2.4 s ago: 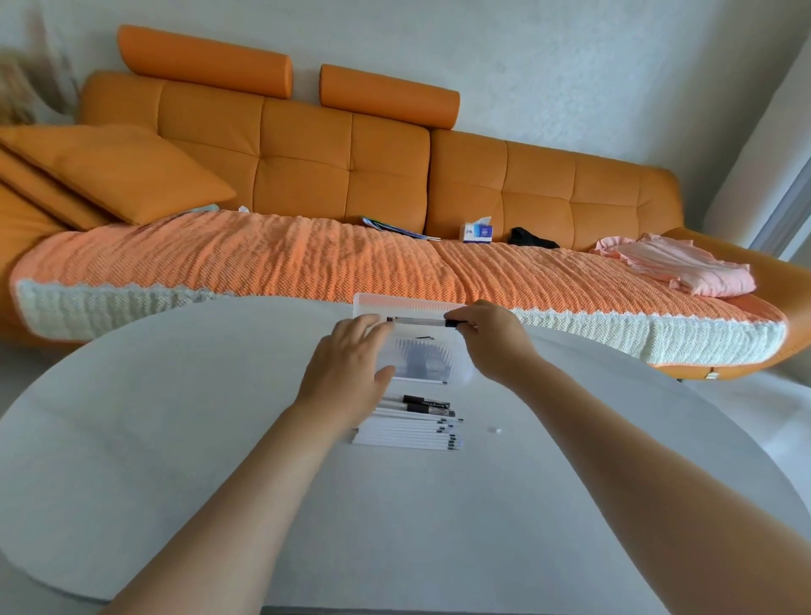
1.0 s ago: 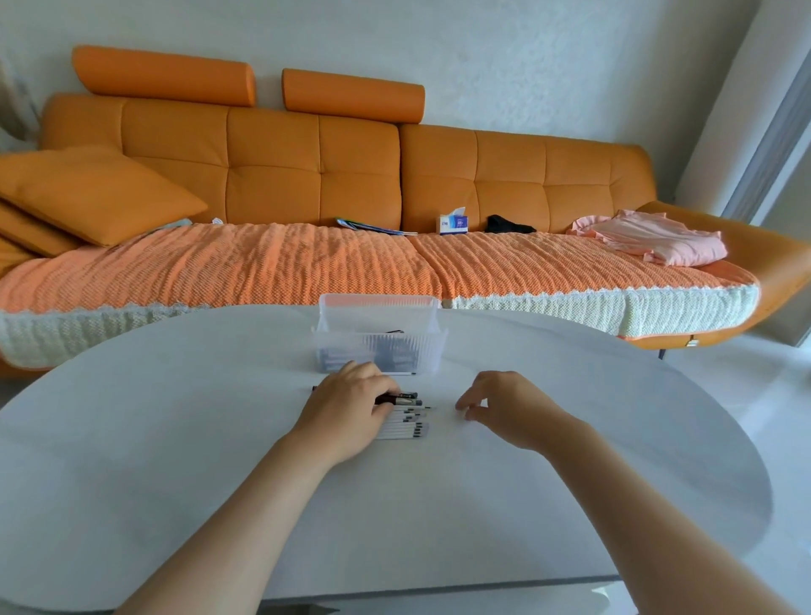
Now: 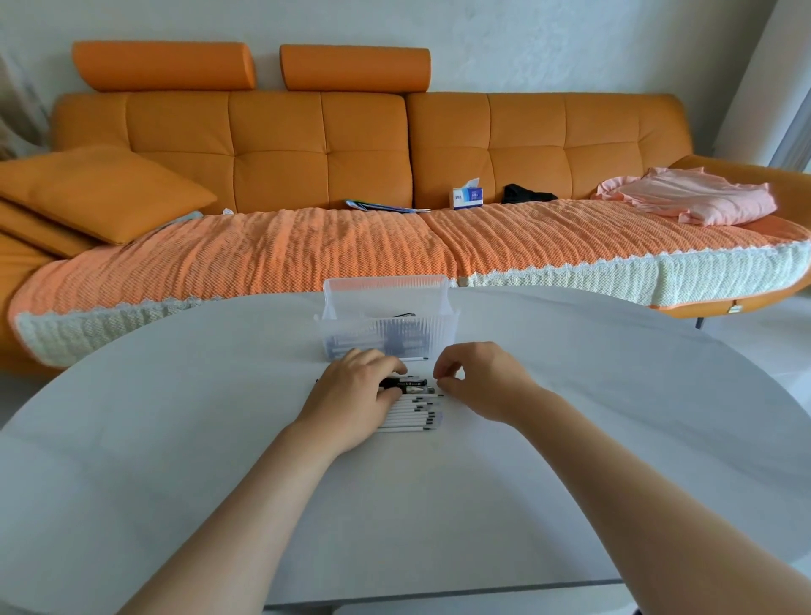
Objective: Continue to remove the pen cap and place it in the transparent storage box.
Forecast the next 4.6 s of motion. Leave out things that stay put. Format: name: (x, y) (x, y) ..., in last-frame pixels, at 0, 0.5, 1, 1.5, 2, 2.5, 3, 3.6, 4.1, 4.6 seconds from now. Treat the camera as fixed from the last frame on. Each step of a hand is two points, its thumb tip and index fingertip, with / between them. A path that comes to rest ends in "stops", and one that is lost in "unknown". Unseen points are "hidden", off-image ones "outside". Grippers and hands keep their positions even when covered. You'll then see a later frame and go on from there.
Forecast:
white pen with black grip: (388, 385) (388, 385) (388, 385) (388, 385) (388, 385) (388, 385) (388, 385) (388, 381) (389, 384) (401, 397)
clear pen cap with black clip: hidden hidden hidden hidden hidden hidden hidden hidden (426, 384) (430, 399)
thin white pen refill: hidden hidden hidden (416, 393) (413, 389) (409, 396) (362, 377) hidden hidden hidden
left hand: (399, 385)/(405, 367) (419, 413)/(405, 405) (411, 411)/(405, 413) (408, 391)/(403, 395) (403, 389)/(398, 395) (400, 396)/(400, 407) (396, 430)/(398, 433) (402, 420)/(401, 393) (394, 385)/(398, 380) (413, 401)/(418, 399)
right hand: (443, 377)/(437, 377) (445, 387)/(438, 387) (442, 395)/(438, 399) (434, 395)/(430, 393) (428, 391)/(423, 392) (417, 394)/(421, 404) (416, 359)/(407, 363) (413, 371)/(409, 369) (427, 377)/(417, 374) (432, 396)/(437, 411)

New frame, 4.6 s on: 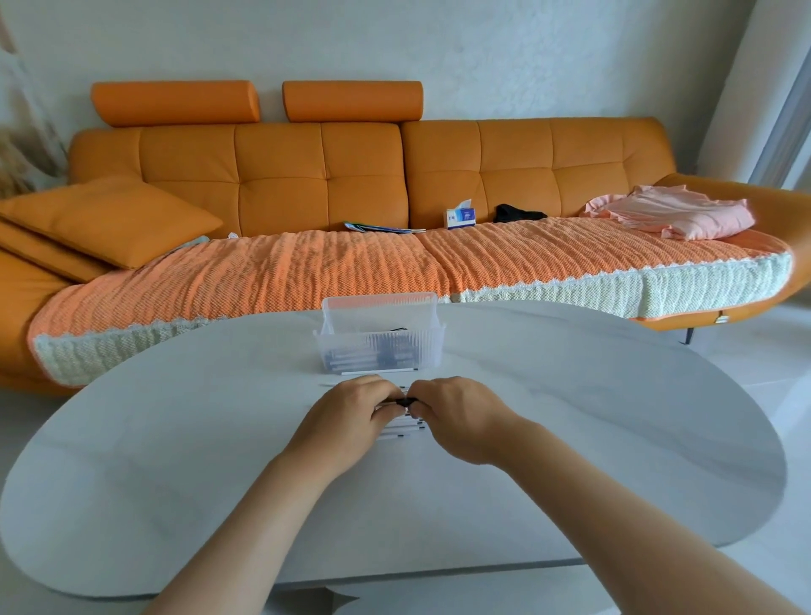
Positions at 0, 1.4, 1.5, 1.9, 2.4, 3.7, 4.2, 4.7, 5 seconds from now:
white pen with black grip: (390, 402) (381, 402) (382, 404) (390, 403) (388, 402) (335, 388) (365, 399) (356, 424) (357, 433)
clear pen cap with black clip: (414, 402) (439, 420) (446, 416) stops
left hand: (401, 405)/(406, 403) (386, 404)/(391, 400) (389, 406)/(395, 401) (399, 404)/(401, 400) (397, 400)/(398, 402) (351, 389)/(347, 386) (379, 407)/(381, 403) (378, 429)/(378, 426) (380, 445)/(377, 438)
right hand: (418, 400)/(423, 414) (446, 413)/(429, 394) (443, 414)/(428, 393) (422, 400)/(416, 404) (415, 404)/(414, 394) (447, 383)/(443, 391) (420, 397)/(419, 401) (457, 386)/(459, 385) (450, 395)/(448, 394)

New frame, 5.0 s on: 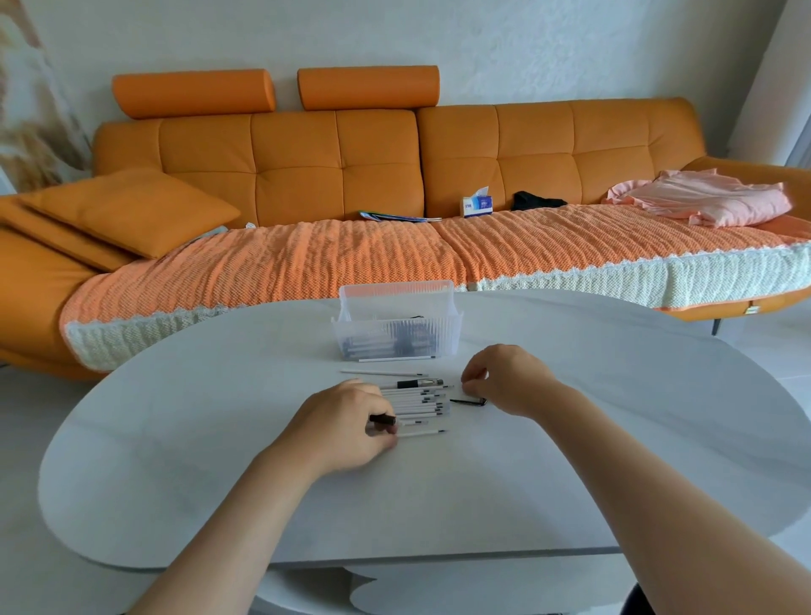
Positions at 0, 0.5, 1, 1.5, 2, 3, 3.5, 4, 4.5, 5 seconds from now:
white pen with black grip: (375, 418) (371, 401) (351, 374) (351, 379) (350, 371) (375, 390) (382, 393) (394, 383) (400, 386) (410, 384)
thin white pen refill: (383, 373) (397, 375) (388, 368) (386, 374) (408, 360) (410, 381) hidden hidden hidden hidden
left hand: (397, 431)/(394, 425) (397, 420)/(394, 394) (368, 371)/(372, 357) (364, 377)/(368, 375) (366, 364)/(373, 355) (399, 386)/(401, 370) (412, 389)/(412, 386) (417, 385)/(412, 387) (422, 381)/(421, 386) (431, 373)/(431, 386)
right hand: (468, 383)/(465, 382) (420, 360)/(416, 361) (416, 357)/(414, 365) (419, 364)/(404, 367) (466, 355)/(444, 362) (427, 386)/(418, 352) (420, 391)/(423, 391) (433, 380)/(432, 402) (443, 376)/(440, 381) (445, 374)/(445, 381)

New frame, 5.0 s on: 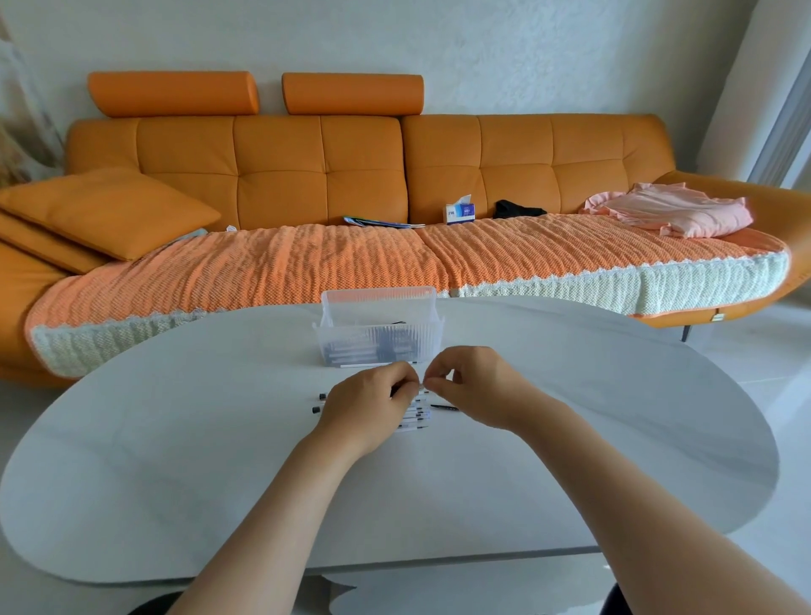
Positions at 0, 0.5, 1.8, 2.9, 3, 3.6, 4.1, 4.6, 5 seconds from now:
left hand: (413, 378)/(412, 391) (405, 374)/(404, 380) (406, 377)/(407, 378) (406, 390)/(407, 387) (408, 388)/(409, 385) (408, 394)/(409, 391) (408, 395)/(409, 388) (407, 389)/(413, 382) (401, 391)/(410, 383)
right hand: (427, 379)/(426, 386) (447, 379)/(447, 385) (428, 378)/(428, 374) (411, 379)/(420, 397) (409, 391)/(415, 385) (419, 387)/(420, 394) (420, 382)/(419, 395) (433, 367)/(426, 371) (464, 381)/(458, 386)

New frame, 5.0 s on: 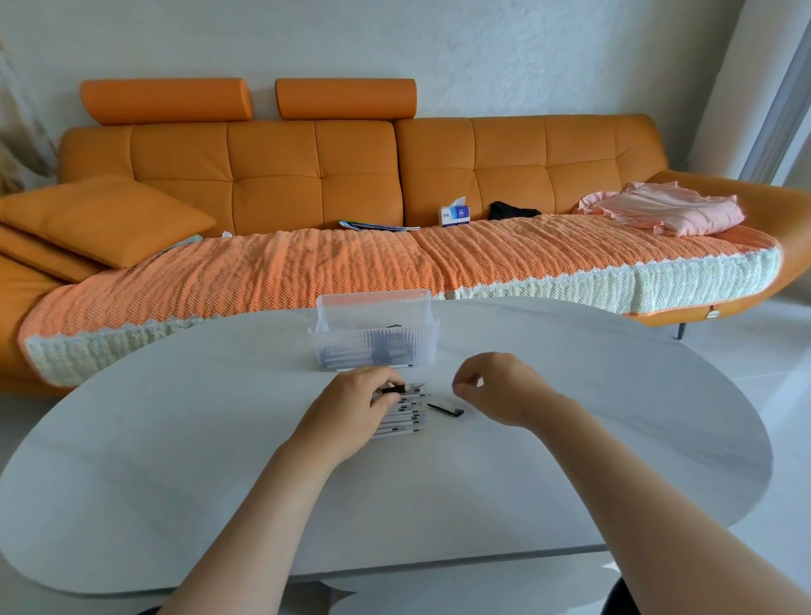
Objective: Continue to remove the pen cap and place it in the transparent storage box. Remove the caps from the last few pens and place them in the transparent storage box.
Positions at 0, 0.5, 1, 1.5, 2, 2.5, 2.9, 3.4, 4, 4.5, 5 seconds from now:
white pen with black grip: (384, 389) (380, 391) (388, 396) (388, 400) (365, 373) (368, 316) hidden hidden hidden hidden hidden
clear pen cap with black clip: (445, 410) (439, 390) (427, 393) (404, 399) (396, 370) (396, 309) hidden hidden hidden hidden hidden
left hand: (397, 395)/(405, 386) (394, 393)/(399, 386) (403, 395)/(411, 396) (386, 401)/(395, 405) (362, 369)/(364, 369) (346, 352)/(337, 312) (357, 354)/(348, 317) (384, 374)/(385, 352) (393, 436)/(385, 428) (389, 425)/(389, 427) (381, 406)/(378, 409)
right hand: (459, 383)/(454, 389) (435, 393)/(436, 386) (417, 397)/(414, 392) (410, 393)/(417, 415) (401, 366)/(384, 358) (401, 302)/(388, 307) (373, 318)/(371, 335) (422, 352)/(407, 358) (456, 394)/(449, 399) (432, 418)/(427, 419) (417, 406)/(413, 406)

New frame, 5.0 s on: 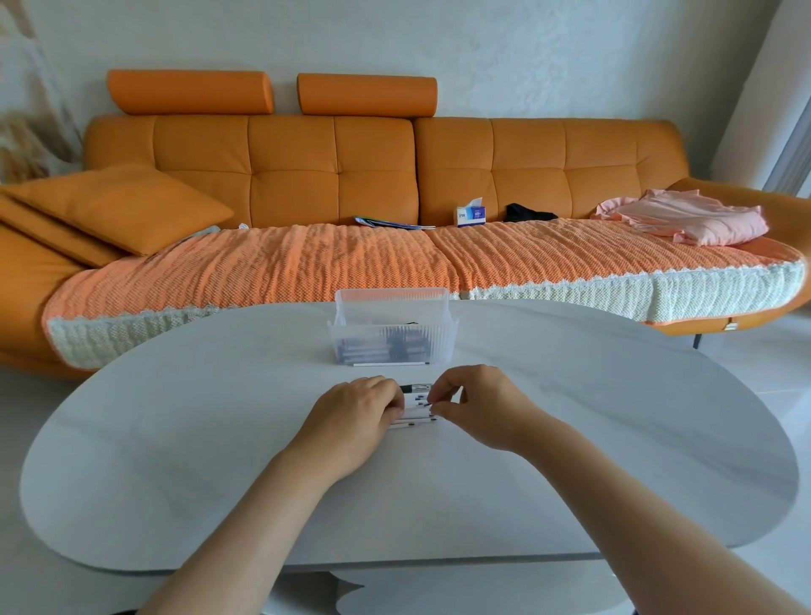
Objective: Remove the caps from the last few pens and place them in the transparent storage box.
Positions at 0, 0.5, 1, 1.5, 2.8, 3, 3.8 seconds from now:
left hand: (399, 401)/(396, 404) (393, 399)/(392, 404) (390, 397)/(392, 406) (394, 403)/(402, 407) (388, 383)/(391, 368) (397, 389)/(403, 383) (400, 395)/(405, 392)
right hand: (435, 404)/(431, 403) (430, 400)/(427, 402) (429, 400)/(424, 402) (423, 404)/(430, 414) (423, 378)/(425, 379) (421, 393)/(414, 376) (417, 386)/(421, 399)

